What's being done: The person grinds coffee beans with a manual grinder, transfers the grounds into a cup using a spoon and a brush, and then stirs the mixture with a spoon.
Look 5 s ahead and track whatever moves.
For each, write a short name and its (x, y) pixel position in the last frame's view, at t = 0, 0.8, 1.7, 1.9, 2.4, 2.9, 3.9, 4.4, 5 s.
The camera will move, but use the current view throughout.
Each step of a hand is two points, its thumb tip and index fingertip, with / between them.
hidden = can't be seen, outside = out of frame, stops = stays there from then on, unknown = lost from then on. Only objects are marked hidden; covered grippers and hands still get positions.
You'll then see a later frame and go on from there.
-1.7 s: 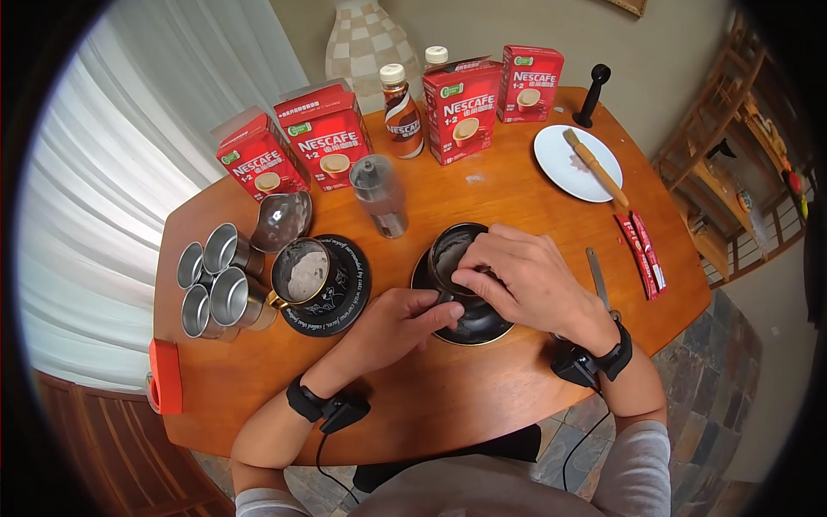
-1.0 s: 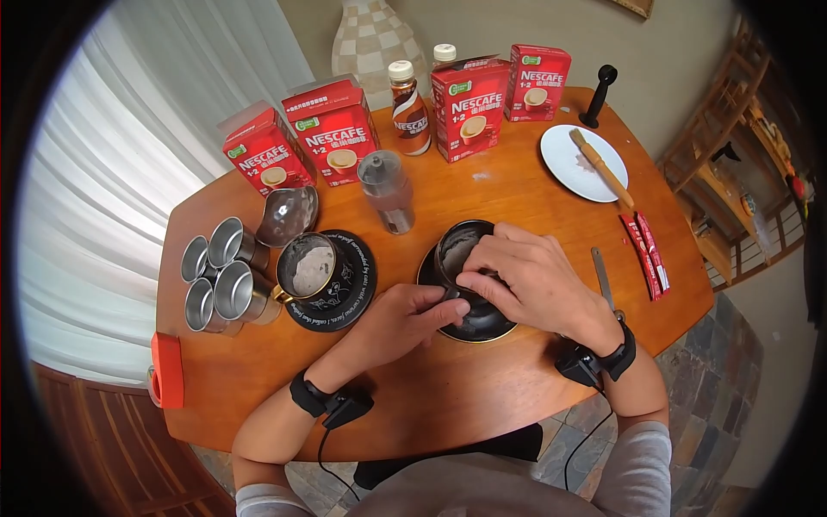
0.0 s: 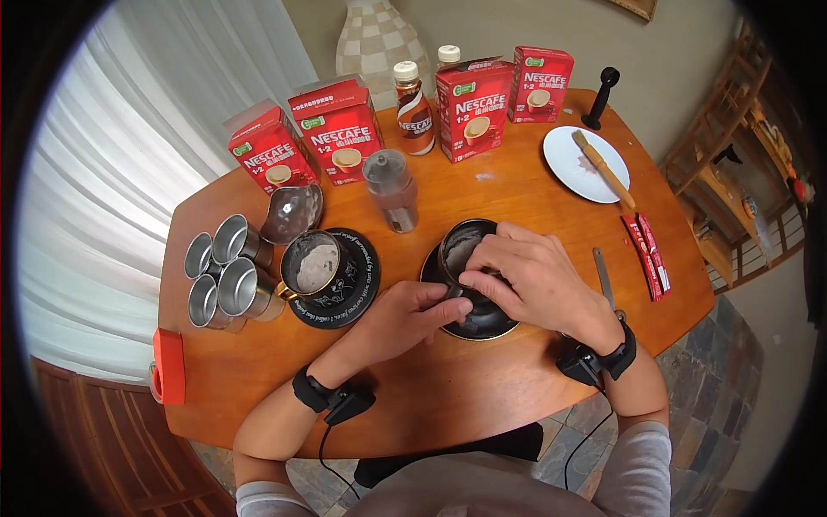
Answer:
small stirring spoon: hidden hidden (499, 255) (499, 254) (498, 256) (497, 259) (495, 264) (489, 271) hidden
right hand: (466, 281)/(479, 274) (467, 284)/(481, 276) (477, 258)/(487, 254) (478, 258)/(488, 255) (475, 262)/(484, 257) (473, 266)/(482, 261) (472, 272)/(478, 263) (470, 282)/(475, 271) (469, 286)/(476, 276)

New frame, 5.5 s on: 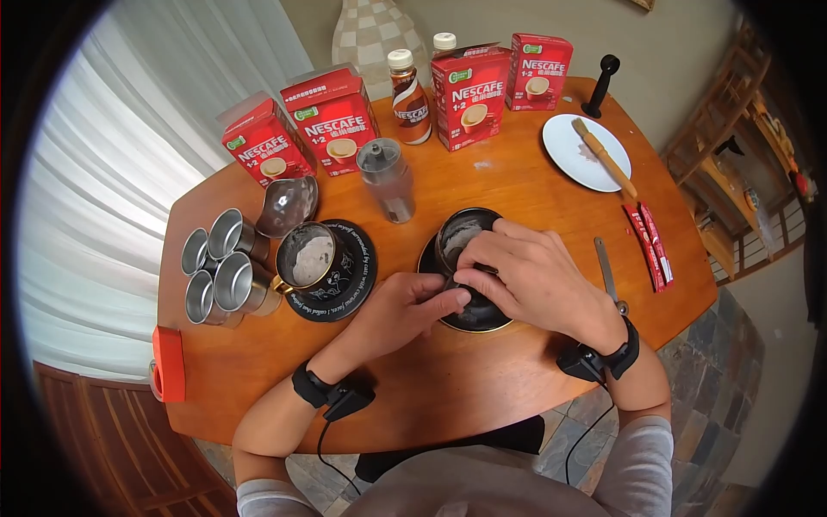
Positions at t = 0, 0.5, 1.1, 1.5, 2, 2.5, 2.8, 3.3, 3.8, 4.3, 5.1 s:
right hand: (464, 280)/(477, 270) (462, 281)/(472, 270) (466, 286)/(480, 271) (473, 261)/(478, 252) (479, 248)/(486, 244) (480, 249)/(484, 246) (479, 252)/(484, 252) (479, 245)/(491, 240) (481, 241)/(494, 237) (480, 245)/(494, 239) (468, 268)/(480, 261)

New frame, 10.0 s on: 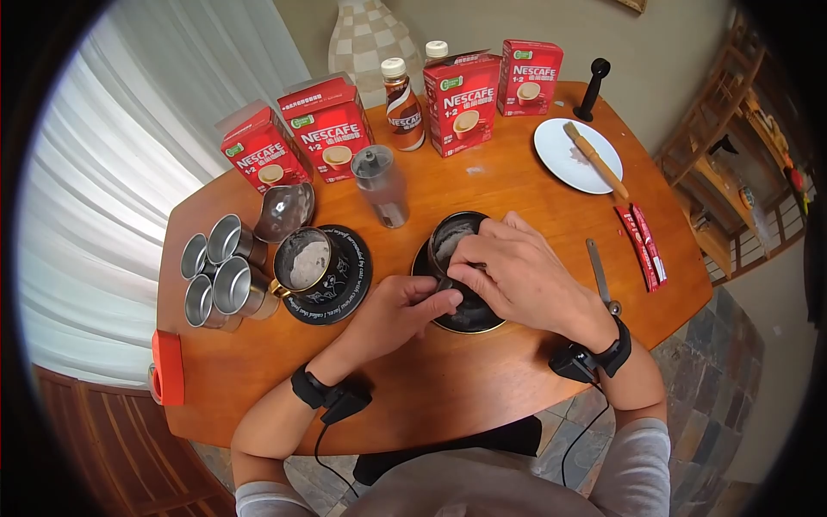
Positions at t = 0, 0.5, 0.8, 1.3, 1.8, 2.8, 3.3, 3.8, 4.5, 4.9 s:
left hand: (451, 298)/(449, 312) (457, 295)/(450, 314) (457, 295)/(448, 315) (450, 294)/(450, 309) (452, 296)/(451, 309) (455, 297)/(433, 318) (451, 299)/(448, 310) unknown
right hand: (455, 275)/(466, 272) (453, 280)/(465, 277) (452, 281)/(466, 280) (453, 281)/(464, 276) (453, 280)/(466, 276) (454, 285)/(464, 278) (454, 290)/(464, 277) stops

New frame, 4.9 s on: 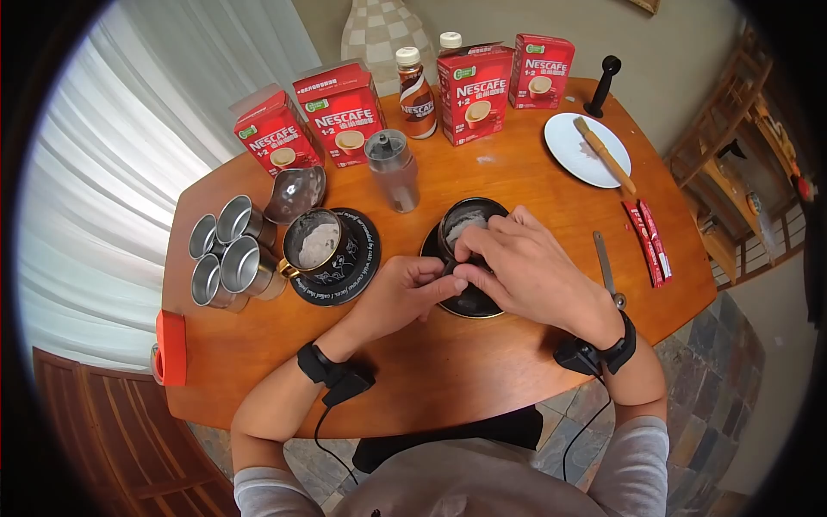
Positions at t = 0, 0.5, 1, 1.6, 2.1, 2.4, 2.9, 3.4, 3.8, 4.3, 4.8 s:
right hand: (461, 275)/(468, 260) (461, 275)/(468, 261) (463, 274)/(471, 260) (463, 265)/(476, 258) (474, 240)/(483, 240) (480, 232)/(487, 231) (479, 235)/(486, 235) (483, 236)/(490, 234) (485, 241)/(491, 237) (479, 239)/(485, 236) (477, 238)/(484, 233)

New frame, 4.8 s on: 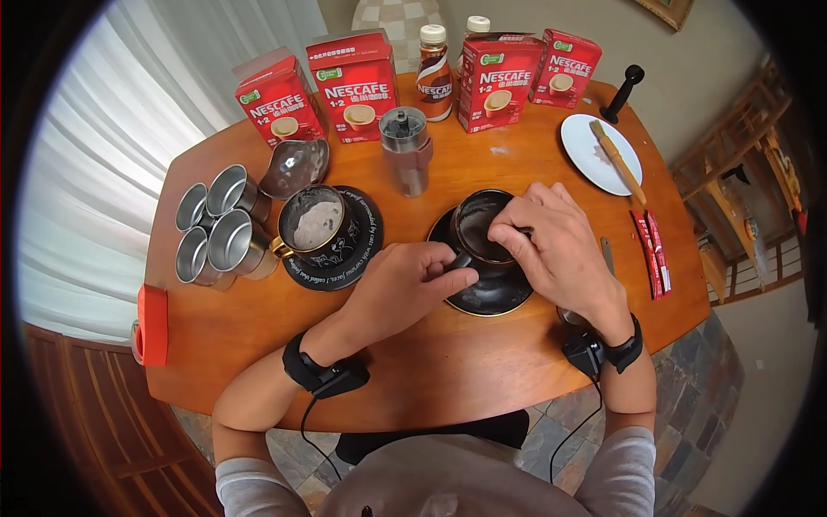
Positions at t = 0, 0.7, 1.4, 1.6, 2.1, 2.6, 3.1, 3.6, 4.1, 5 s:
small stirring spoon: (522, 230) (516, 231) (522, 233) (520, 234) (518, 236) (512, 240) (506, 243) (500, 247) stops
left hand: (469, 278)/(442, 283) (471, 271)/(458, 286) (471, 282)/(468, 286) (473, 282)/(467, 288) (475, 281)/(466, 290) (472, 275)/(462, 286) (469, 274)/(466, 281) (471, 274)/(468, 281) unknown

